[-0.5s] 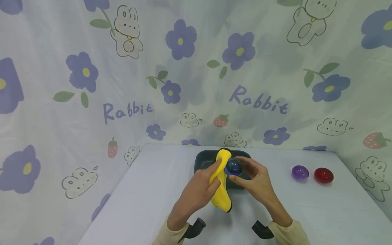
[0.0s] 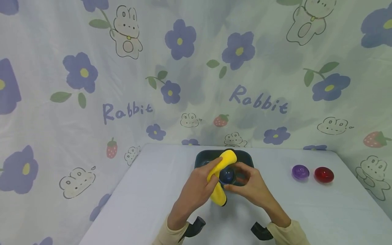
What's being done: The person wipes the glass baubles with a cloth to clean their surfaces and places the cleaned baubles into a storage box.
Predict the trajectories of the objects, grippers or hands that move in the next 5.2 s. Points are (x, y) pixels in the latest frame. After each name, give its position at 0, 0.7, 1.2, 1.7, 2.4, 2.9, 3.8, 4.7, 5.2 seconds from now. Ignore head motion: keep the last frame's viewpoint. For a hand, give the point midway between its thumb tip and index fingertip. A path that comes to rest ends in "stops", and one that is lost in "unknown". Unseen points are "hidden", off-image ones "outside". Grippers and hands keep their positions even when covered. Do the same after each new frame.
yellow cloth with black trim: (217, 176) (216, 183) (221, 185) (221, 184) (220, 177) (216, 175) (221, 183) (219, 175) (219, 173)
blue glass bauble: (227, 176) (224, 176) (230, 169) (233, 166) (231, 171) (227, 175) (231, 168) (231, 171) (227, 175)
right hand: (220, 177) (220, 177) (225, 171) (228, 168) (223, 173) (219, 177) (225, 170) (224, 171) (220, 176)

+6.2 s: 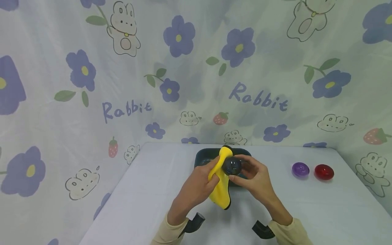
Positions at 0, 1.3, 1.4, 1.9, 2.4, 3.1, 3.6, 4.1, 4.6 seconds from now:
yellow cloth with black trim: (220, 180) (218, 172) (218, 172) (215, 173) (217, 182) (221, 180) (220, 177) (218, 172) (215, 180)
blue glass bauble: (232, 166) (228, 173) (228, 174) (225, 174) (227, 170) (233, 165) (232, 168) (229, 174) (224, 173)
right hand: (227, 169) (221, 174) (220, 174) (220, 176) (223, 172) (228, 168) (226, 169) (220, 175) (219, 175)

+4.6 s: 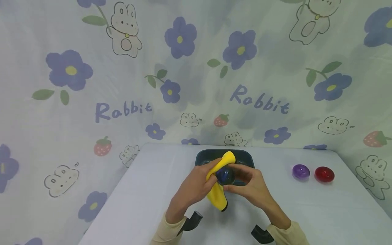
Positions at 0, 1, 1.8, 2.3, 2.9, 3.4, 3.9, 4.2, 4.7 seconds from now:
yellow cloth with black trim: (216, 182) (219, 186) (221, 179) (217, 176) (220, 184) (221, 184) (220, 179) (221, 174) (217, 177)
blue glass bauble: (225, 176) (232, 169) (232, 172) (227, 177) (229, 172) (235, 167) (234, 170) (231, 176) (225, 180)
right hand: (220, 177) (227, 172) (225, 173) (220, 179) (224, 174) (230, 169) (227, 172) (221, 177) (220, 182)

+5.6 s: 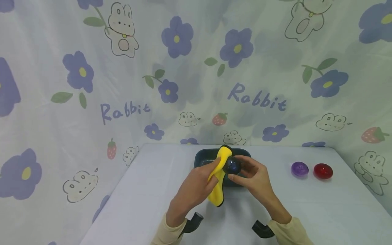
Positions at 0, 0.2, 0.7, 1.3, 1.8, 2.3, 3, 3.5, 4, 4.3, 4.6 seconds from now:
yellow cloth with black trim: (219, 176) (219, 175) (220, 174) (219, 171) (213, 183) (214, 187) (207, 180) (200, 196) (191, 205) (189, 210) (188, 212)
blue glass bauble: (232, 166) (233, 166) (232, 168) (224, 172) (217, 174) (222, 179) (230, 162) (225, 153) (218, 148) (214, 149) (210, 154)
left hand: (212, 169) (214, 170) (216, 171) (216, 170) (210, 168) (207, 170) (192, 163) (182, 180) (172, 192) (170, 196) (168, 199)
right hand: (227, 168) (227, 167) (225, 169) (219, 176) (216, 177) (219, 176) (223, 164) (220, 158) (214, 155) (210, 156) (206, 159)

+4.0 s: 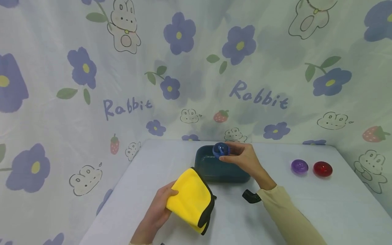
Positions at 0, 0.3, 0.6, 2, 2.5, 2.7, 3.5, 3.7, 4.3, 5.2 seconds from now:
yellow cloth with black trim: (192, 200) (190, 205) (189, 207) (191, 210) (192, 211) stops
blue glass bauble: (220, 150) (217, 150) (212, 154) (207, 165) (216, 164) stops
left hand: (174, 187) (171, 191) (170, 195) (171, 198) (172, 198) stops
right hand: (215, 152) (211, 153) (207, 156) (201, 168) (212, 158) (230, 152) (320, 159) (326, 164) (323, 169) (321, 171)

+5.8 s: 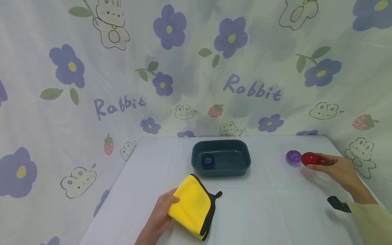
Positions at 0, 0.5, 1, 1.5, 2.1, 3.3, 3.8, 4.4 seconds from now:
yellow cloth with black trim: (193, 206) (196, 195) (196, 169) (208, 156) (214, 156) (212, 164) stops
red glass bauble: (311, 160) (284, 154) (257, 150) (236, 151) (226, 154) (221, 153) (222, 149) (223, 148)
left hand: (174, 195) (179, 182) (178, 157) (191, 145) (208, 150) (204, 153) stops
right hand: (309, 161) (281, 155) (252, 150) (230, 152) (218, 155) (216, 154) (217, 150) (217, 150)

